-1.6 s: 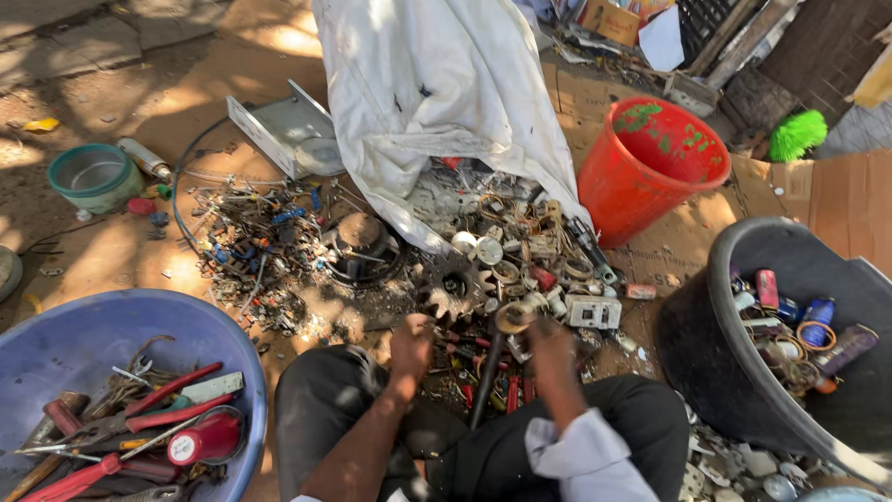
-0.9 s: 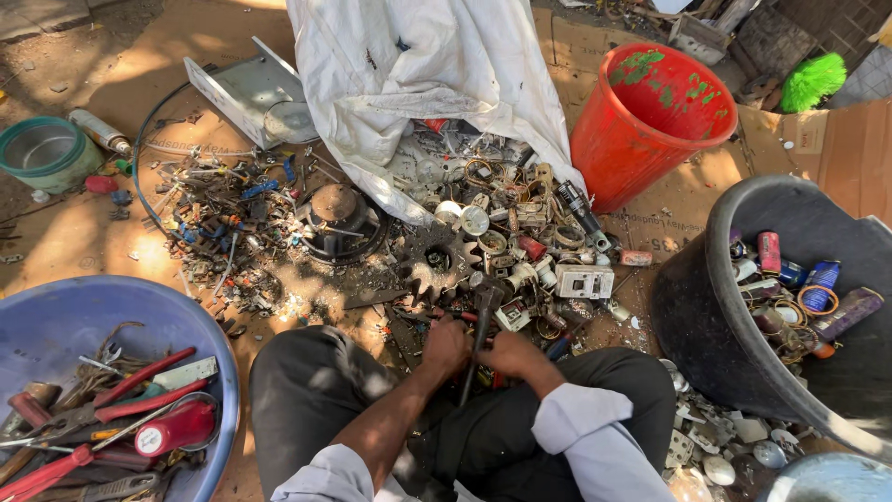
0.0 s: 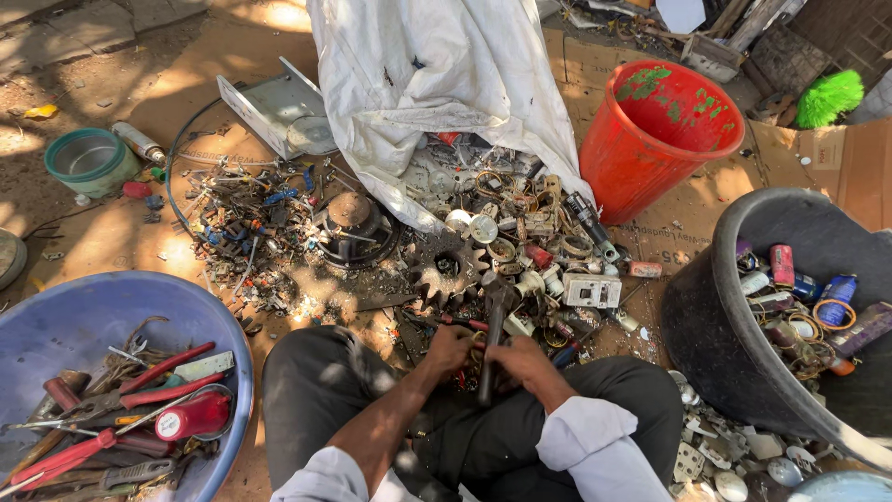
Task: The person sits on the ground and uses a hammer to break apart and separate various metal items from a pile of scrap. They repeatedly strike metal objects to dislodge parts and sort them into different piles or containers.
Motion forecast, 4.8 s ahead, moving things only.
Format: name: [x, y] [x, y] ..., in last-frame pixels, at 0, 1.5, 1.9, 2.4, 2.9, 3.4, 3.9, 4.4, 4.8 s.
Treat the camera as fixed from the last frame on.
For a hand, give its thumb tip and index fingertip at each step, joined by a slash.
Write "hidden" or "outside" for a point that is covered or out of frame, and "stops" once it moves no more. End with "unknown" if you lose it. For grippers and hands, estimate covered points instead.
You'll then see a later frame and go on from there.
steel hammer with dark handle: [493, 332] [525, 316] [474, 261] [462, 292] [533, 308] [509, 262] [451, 291] [591, 277] [454, 288]
left hand: [473, 337]/[477, 341] [413, 290]/[404, 285] [412, 282]/[401, 281] [410, 292]/[402, 278] [412, 285]/[414, 283] [414, 287]/[415, 281] [415, 293]/[408, 290] [411, 281]/[414, 283] [414, 285]/[408, 284]
right hand: [487, 353]/[488, 352] [461, 298]/[465, 289] [468, 296]/[474, 299] [464, 310]/[478, 334] [466, 300]/[463, 300] [484, 305]/[477, 302] [453, 314]/[464, 331] [524, 308]/[510, 295] [454, 315]/[469, 335]

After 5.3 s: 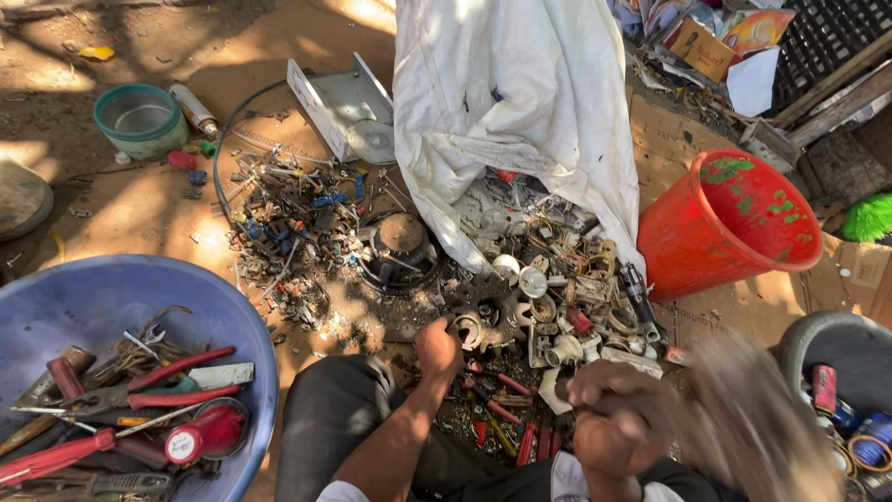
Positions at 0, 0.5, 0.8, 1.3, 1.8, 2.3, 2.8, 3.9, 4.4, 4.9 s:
steel hammer with dark handle: [718, 418] [528, 340] [604, 419] [505, 350] [565, 367] [639, 379] [508, 357] [539, 370] stops
round lamp socket with metal ring: [467, 330] [468, 334] [471, 333] [471, 331] [473, 333] [474, 331] [470, 330] [493, 383] [491, 403] [488, 386]
left hand: [453, 323]/[454, 319] [452, 330]/[454, 322] [452, 330]/[458, 320] [459, 334]/[454, 331] [457, 332]/[458, 322] [457, 327]/[446, 321] [454, 319]/[443, 312] [487, 370]/[484, 363] [475, 367]/[487, 376] [484, 369]/[483, 380]
right hand: [608, 407]/[598, 383] [523, 368]/[519, 380] [552, 417]/[541, 377] [501, 370]/[500, 381] [519, 369]/[523, 369] [564, 386]/[554, 377] [512, 361]/[498, 378] [511, 396]/[509, 387] [499, 401]/[501, 391] [501, 397]/[495, 397]

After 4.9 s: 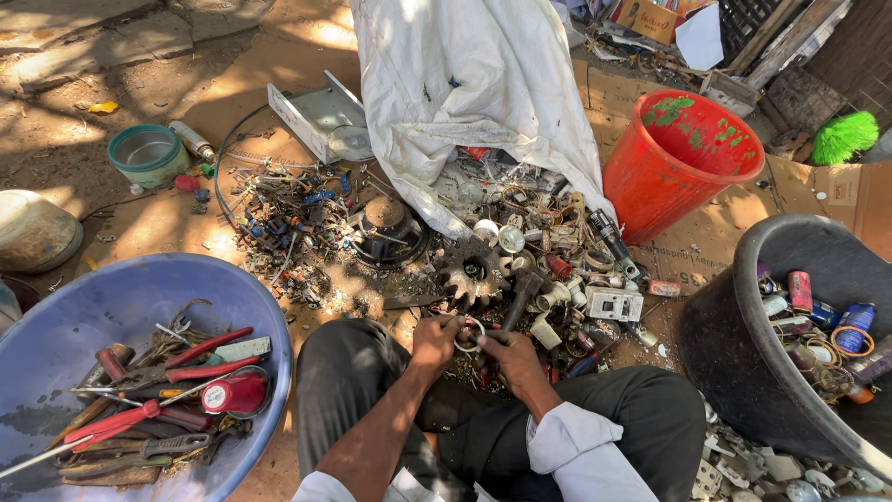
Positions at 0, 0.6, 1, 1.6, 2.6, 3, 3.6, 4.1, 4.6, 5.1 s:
steel hammer with dark handle: [516, 308] [516, 308] [516, 308] [516, 308] [516, 308] [516, 308] [516, 308] [509, 317] [535, 276] [494, 283]
round socket with thin brass ring: hidden hidden hidden hidden hidden hidden [480, 298] [452, 294] stops
left hand: [462, 320]/[465, 330] [453, 313]/[458, 318] [456, 303]/[458, 309] [454, 300]/[441, 323] [461, 299]/[451, 293] [466, 299]/[459, 295] [464, 289]/[471, 290] [440, 298]/[433, 293] [437, 304]/[435, 300] [435, 304]/[428, 295]
right hand: [480, 340]/[476, 343] [485, 342]/[488, 325] [605, 305]/[600, 302] [517, 332]/[529, 332] [555, 280]/[569, 270] [548, 279]/[548, 274] [503, 300]/[499, 299] [502, 316]/[505, 322] [514, 302]/[509, 308] [492, 305]/[490, 318]

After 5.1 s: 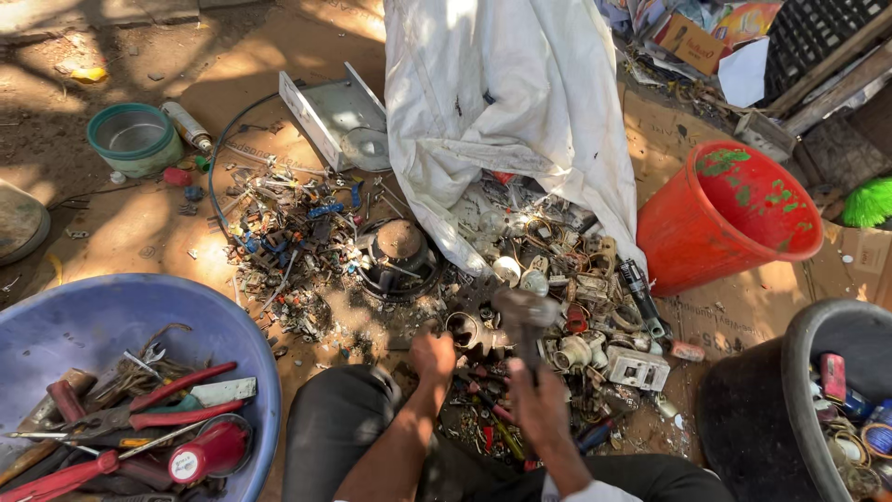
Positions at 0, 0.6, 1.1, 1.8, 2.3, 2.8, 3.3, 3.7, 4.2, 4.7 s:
steel hammer with dark handle: [525, 337] [518, 342] [512, 360] [493, 353] [589, 346] [504, 354] [621, 386] [496, 346] [505, 347] [498, 351]
left hand: [446, 336]/[439, 323] [444, 331]/[442, 328] [445, 331]/[448, 332] [446, 319]/[434, 318] [443, 317]/[447, 327] [445, 325]/[448, 341] [447, 319]/[451, 339] [447, 330]/[446, 336] [443, 312]/[437, 326] [446, 319]/[445, 329]
right hand: [520, 361]/[514, 372] [516, 361]/[510, 375] [507, 360]/[508, 372] [490, 373]/[491, 382] [556, 373]/[538, 365] [501, 367]/[508, 385] [560, 384]/[540, 365] [491, 357]/[503, 370] [501, 358]/[497, 377] [501, 360]/[502, 364]

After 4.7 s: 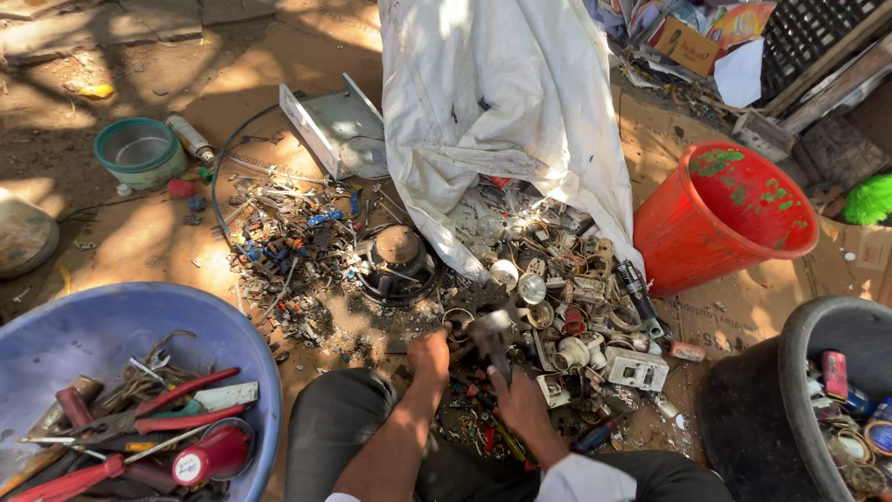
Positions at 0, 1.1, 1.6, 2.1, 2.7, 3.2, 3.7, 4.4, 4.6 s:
steel hammer with dark handle: [498, 354] [505, 353] [528, 350] [619, 364] [493, 357] [651, 367] [511, 376] stops
round socket with thin brass ring: [459, 323] [460, 320] [460, 319] [459, 318] [459, 316] [459, 313] [454, 313] [685, 349] [790, 365]
left hand: [447, 323]/[446, 333] [442, 317]/[440, 321] [442, 330]/[443, 332] [443, 330]/[446, 324] [444, 321]/[445, 315] [446, 322]/[451, 323] [442, 318]/[441, 321] [466, 354]/[470, 356] [443, 354]/[448, 360]
right hand: [501, 363]/[502, 367] [499, 360]/[501, 376] [512, 369]/[516, 370] [565, 376]/[550, 361] [490, 375]/[493, 385] [580, 386]/[565, 372] [510, 368]/[505, 390] [590, 372]/[583, 370] [728, 366]/[715, 362]

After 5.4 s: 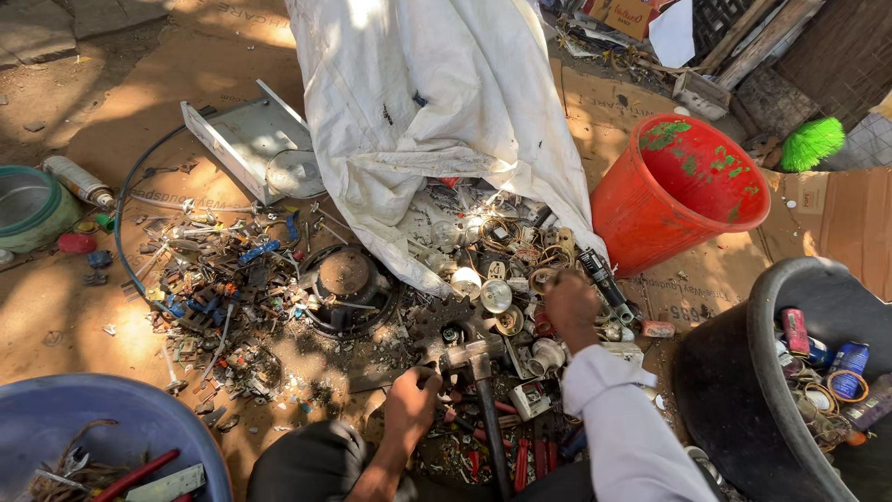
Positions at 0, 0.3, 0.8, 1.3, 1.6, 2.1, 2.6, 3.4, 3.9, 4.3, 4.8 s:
steel hammer with dark handle: [486, 402] [486, 402] [484, 408] [493, 396] [678, 481] [590, 376] [455, 391] [481, 388] [487, 411] stops
round brass fitting: hidden [534, 344] [423, 364] [426, 356] [428, 353] [429, 355] [427, 354] [438, 353] [436, 360] [434, 360] [432, 348]
left hand: [435, 379]/[432, 379] [453, 376]/[452, 374] [409, 367]/[413, 377] [419, 361]/[411, 355] [422, 359]/[407, 358] [420, 360]/[411, 362] [398, 352]/[400, 360] [416, 353]/[407, 362] [418, 357]/[419, 356] [438, 372]/[422, 357] [415, 353]/[408, 355]
right hand: [550, 283]/[559, 286] [539, 337]/[542, 340] [478, 399]/[482, 395] [487, 406]/[485, 410] [597, 463]/[577, 418] [557, 415]/[540, 408] [458, 412]/[457, 418] [482, 400]/[487, 420] [485, 415]/[476, 435] [487, 409]/[477, 427] [487, 406]/[482, 432]

